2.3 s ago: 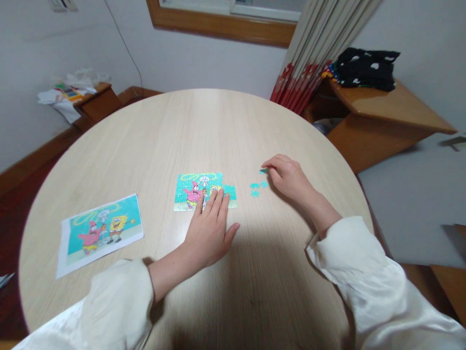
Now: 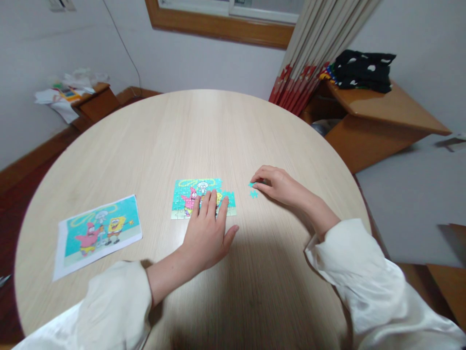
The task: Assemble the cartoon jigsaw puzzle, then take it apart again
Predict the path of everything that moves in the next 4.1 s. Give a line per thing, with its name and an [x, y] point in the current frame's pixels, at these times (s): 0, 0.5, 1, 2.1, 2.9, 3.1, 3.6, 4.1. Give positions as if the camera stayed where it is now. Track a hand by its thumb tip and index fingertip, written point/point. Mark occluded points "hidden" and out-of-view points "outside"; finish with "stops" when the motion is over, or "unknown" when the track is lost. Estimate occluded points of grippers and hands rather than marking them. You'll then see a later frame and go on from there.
turquoise jigsaw piece: [253, 193] [253, 193] [252, 193] [224, 188] stops
right hand: [253, 184]/[251, 188] [252, 187]/[253, 186] [252, 195]/[249, 193] [224, 190]/[226, 192] [226, 191]/[228, 194] [226, 193]/[226, 194] [235, 184]/[228, 185] [232, 188]/[224, 189]

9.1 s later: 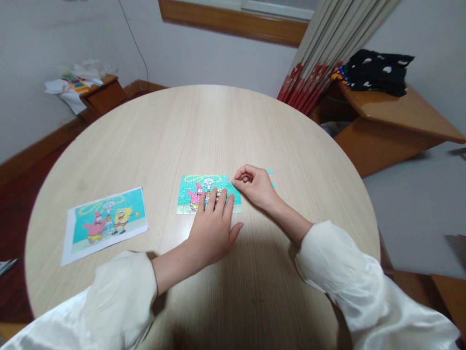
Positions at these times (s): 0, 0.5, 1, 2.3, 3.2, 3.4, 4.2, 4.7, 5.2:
turquoise jigsaw piece: [232, 182] [230, 183] [231, 183] [229, 183] [229, 183] [229, 183] [230, 183] [231, 183] [238, 172]
right hand: [231, 181]/[234, 181] [230, 186]/[228, 181] [230, 185]/[228, 180] [227, 183]/[227, 183] [227, 182]/[230, 185] [226, 183]/[230, 185] [229, 185]/[228, 186] [229, 185]/[229, 185] [233, 171]/[238, 170]

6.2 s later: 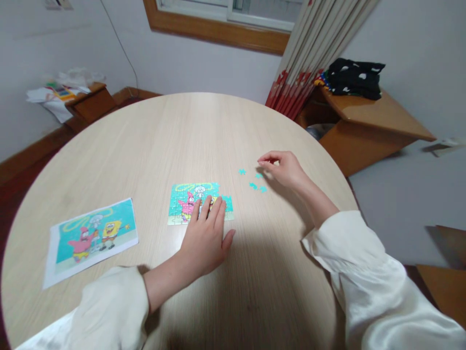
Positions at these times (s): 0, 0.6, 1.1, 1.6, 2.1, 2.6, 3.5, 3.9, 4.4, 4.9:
partly assembled cartoon jigsaw puzzle: [200, 203] [200, 203] [200, 203] [200, 203] [200, 203] [202, 202] [203, 218] stops
turquoise jigsaw piece: [264, 189] [264, 189] [264, 189] [264, 189] [264, 189] [263, 190] [227, 195] [226, 194] [229, 194] [231, 194]
left hand: [232, 228]/[224, 203] [231, 227]/[224, 202] [232, 226]/[224, 201] [231, 227]/[225, 203] [227, 230]/[222, 208] [211, 219]/[207, 194] [211, 235]/[212, 216] stops
right hand: [258, 164]/[256, 166] [269, 169]/[260, 169] [270, 169]/[262, 169] [271, 170]/[262, 170] [269, 175]/[266, 177] [262, 192]/[262, 190] [231, 193]/[223, 196] [228, 196]/[222, 192] [231, 195]/[224, 193] [232, 195]/[227, 193]

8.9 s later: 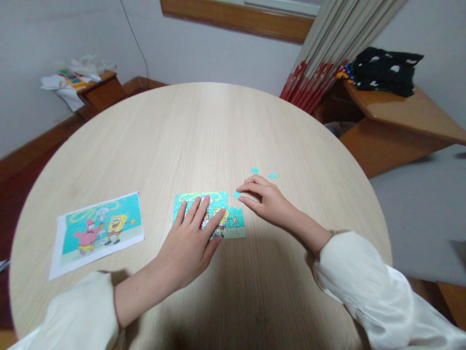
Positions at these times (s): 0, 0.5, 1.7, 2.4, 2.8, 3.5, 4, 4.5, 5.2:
right hand: [240, 197]/[235, 195] [239, 197]/[235, 194] [235, 200]/[233, 194] [242, 192]/[236, 184] [280, 167]/[281, 175] [270, 177]/[268, 176] [270, 178]/[267, 173] [270, 181]/[270, 176] [270, 179]/[267, 179]

